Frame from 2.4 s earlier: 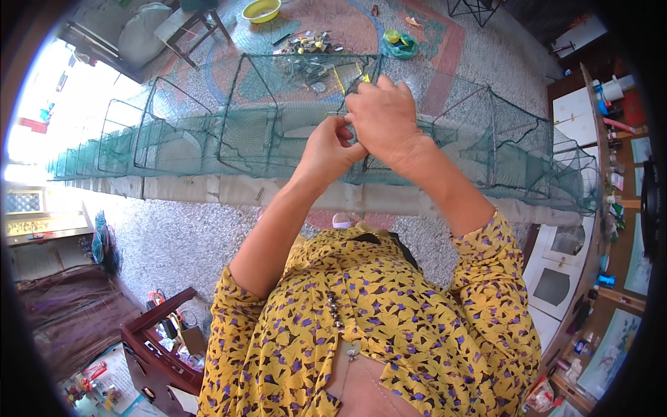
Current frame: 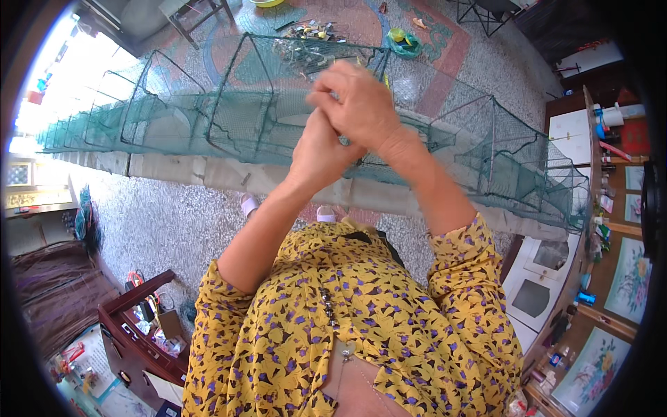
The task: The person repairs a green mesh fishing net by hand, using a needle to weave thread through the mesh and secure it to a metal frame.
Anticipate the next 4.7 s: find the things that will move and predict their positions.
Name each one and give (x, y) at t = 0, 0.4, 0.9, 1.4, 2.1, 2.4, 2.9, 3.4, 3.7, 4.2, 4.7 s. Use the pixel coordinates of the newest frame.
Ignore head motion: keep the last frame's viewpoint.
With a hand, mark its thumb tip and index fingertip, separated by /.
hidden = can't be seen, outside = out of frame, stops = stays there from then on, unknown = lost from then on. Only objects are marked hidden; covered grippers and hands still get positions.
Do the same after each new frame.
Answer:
metal netting needle wound with dark green thread: hidden (509, 243) (533, 279) (413, 124) (366, 120) (410, 138) (553, 226) (440, 127) (404, 135) hidden hidden
left hand: (366, 136)/(348, 111) (368, 140)/(343, 112) (364, 136)/(381, 125) (339, 155)/(352, 154) (355, 153)/(359, 155) (348, 164)/(353, 160) (368, 145)/(382, 118) (349, 159)/(360, 159) (339, 161)/(346, 158) (344, 152)/(351, 157) (344, 155)/(349, 154)
right hand: (315, 96)/(322, 95) (624, 212)/(608, 223) (630, 250)/(613, 270) (407, 125)/(410, 121) (355, 120)/(362, 116) (306, 119)/(315, 115) (622, 274)/(607, 276) (418, 114)/(419, 115) (401, 136)/(403, 133) (363, 125)/(365, 118) (316, 114)/(323, 110)

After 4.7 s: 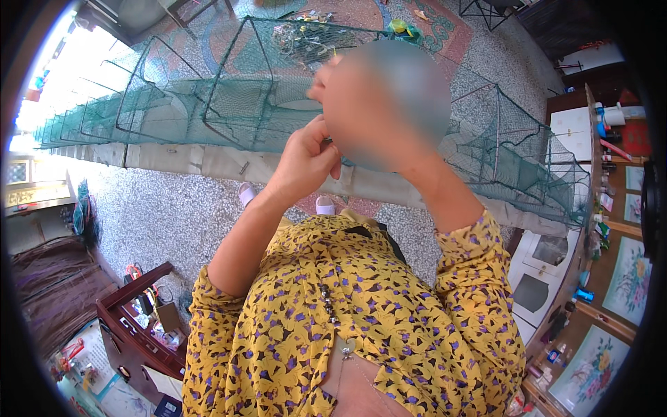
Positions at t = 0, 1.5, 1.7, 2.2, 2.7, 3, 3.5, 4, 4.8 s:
metal netting needle wound with dark green thread: hidden (407, 126) (403, 124) (349, 117) (428, 141) (542, 198) (457, 121) (397, 137) (438, 139)
left hand: (348, 142)/(352, 141) (339, 148)/(350, 146) (343, 144)/(351, 144) (345, 147)/(349, 148) (347, 142)/(341, 117) (343, 133)/(341, 107) (347, 146)/(356, 145) (333, 158)/(346, 154) (333, 160)/(338, 154)
right hand: (319, 99)/(326, 94) (402, 127)/(405, 124) (393, 124)/(394, 118) (345, 118)/(355, 112) (458, 135)/(459, 120) (599, 217)/(579, 199) (433, 119)/(437, 109) (399, 139)/(399, 133) (316, 119)/(325, 116)

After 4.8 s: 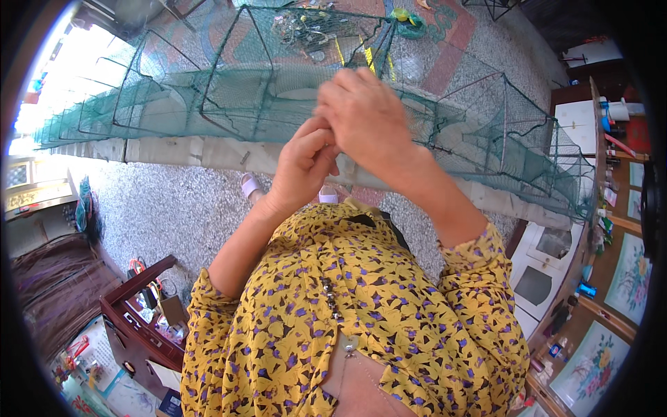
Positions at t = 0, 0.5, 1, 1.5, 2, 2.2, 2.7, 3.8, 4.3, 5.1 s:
metal netting needle wound with dark green thread: (446, 127) (523, 137) (482, 160) (431, 178) (411, 185) (399, 167) (379, 152) (522, 232) (571, 287) (389, 91)
left hand: (335, 149)/(341, 142) (337, 140)/(332, 111) (357, 147)/(370, 138) (322, 159)/(338, 155) (309, 144)/(323, 142) (335, 138)/(341, 136) (344, 140)/(348, 135) (332, 138)/(327, 123) (342, 126)/(352, 94) (335, 142)/(347, 134)
right hand: (317, 107)/(327, 104) (585, 138)/(563, 120) (508, 125)/(494, 108) (448, 187)/(445, 183) (408, 185)/(403, 171) (388, 160)/(390, 152) (378, 156)/(383, 151) (597, 273)/(592, 257) (610, 304)/(593, 316) (395, 90)/(391, 87)

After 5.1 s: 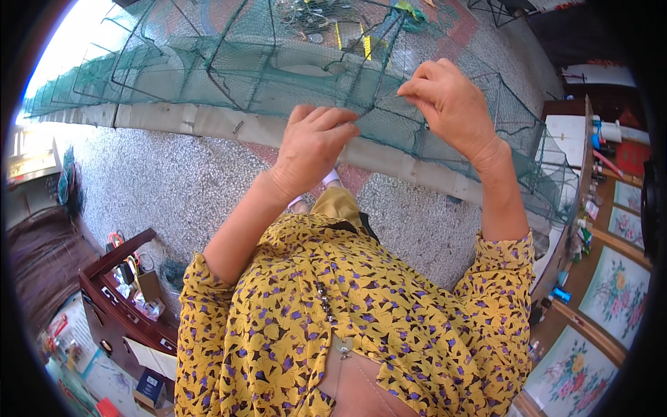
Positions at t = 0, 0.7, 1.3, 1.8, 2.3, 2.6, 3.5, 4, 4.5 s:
metal netting needle wound with dark green thread: (406, 96) (341, 127) hidden hidden (575, 69) (364, 92) (330, 147) (326, 282) outside
left hand: (342, 139)/(356, 132) (344, 155)/(351, 146) (338, 162)/(333, 144) (346, 133)/(330, 84) (354, 125)/(361, 112) (302, 131)/(314, 134) (296, 167)/(310, 170) (342, 179)/(321, 154) (281, 164)/(299, 166)
right hand: (413, 97)/(410, 93) (349, 130)/(343, 123) (248, 160)/(267, 153) unknown

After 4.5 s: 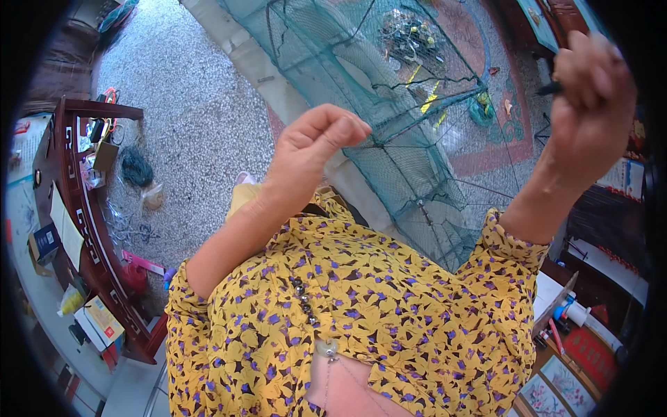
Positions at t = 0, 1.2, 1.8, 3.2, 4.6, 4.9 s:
metal netting needle wound with dark green thread: (554, 88) (365, 143) (443, 78) (360, 121) (382, 97) (376, 99)
left hand: (345, 121)/(354, 135) (320, 134)/(327, 143) (349, 131)/(348, 130) (303, 118)/(311, 130) (302, 107)/(312, 119) (302, 111)/(313, 123)
right hand: (591, 78)/(596, 92) (356, 152)/(357, 142) outside (359, 133)/(358, 120) (381, 100)/(383, 96) (375, 104)/(376, 98)

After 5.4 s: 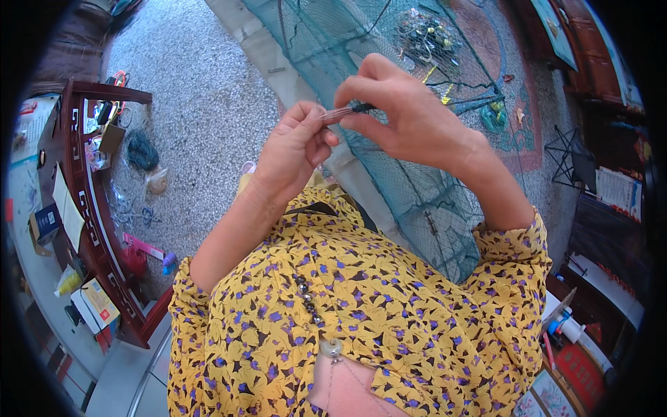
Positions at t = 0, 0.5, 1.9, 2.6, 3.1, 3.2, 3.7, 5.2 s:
metal netting needle wound with dark green thread: (354, 108) (394, 62) (388, 82) (410, 38) (561, 42) (519, 43) (386, 75) (547, 13)
left hand: (315, 107)/(320, 114) (356, 112)/(355, 108) (305, 92)/(313, 101) (357, 123)/(363, 101) (300, 69)/(310, 83) (286, 68)/(297, 79) (302, 82)/(310, 97) (304, 59)/(313, 71)
right hand: (360, 118)/(360, 105) outside (378, 91)/(377, 85) outside (568, 17)/(559, 9) (478, 33)/(469, 22) (386, 78)/(386, 73) unknown

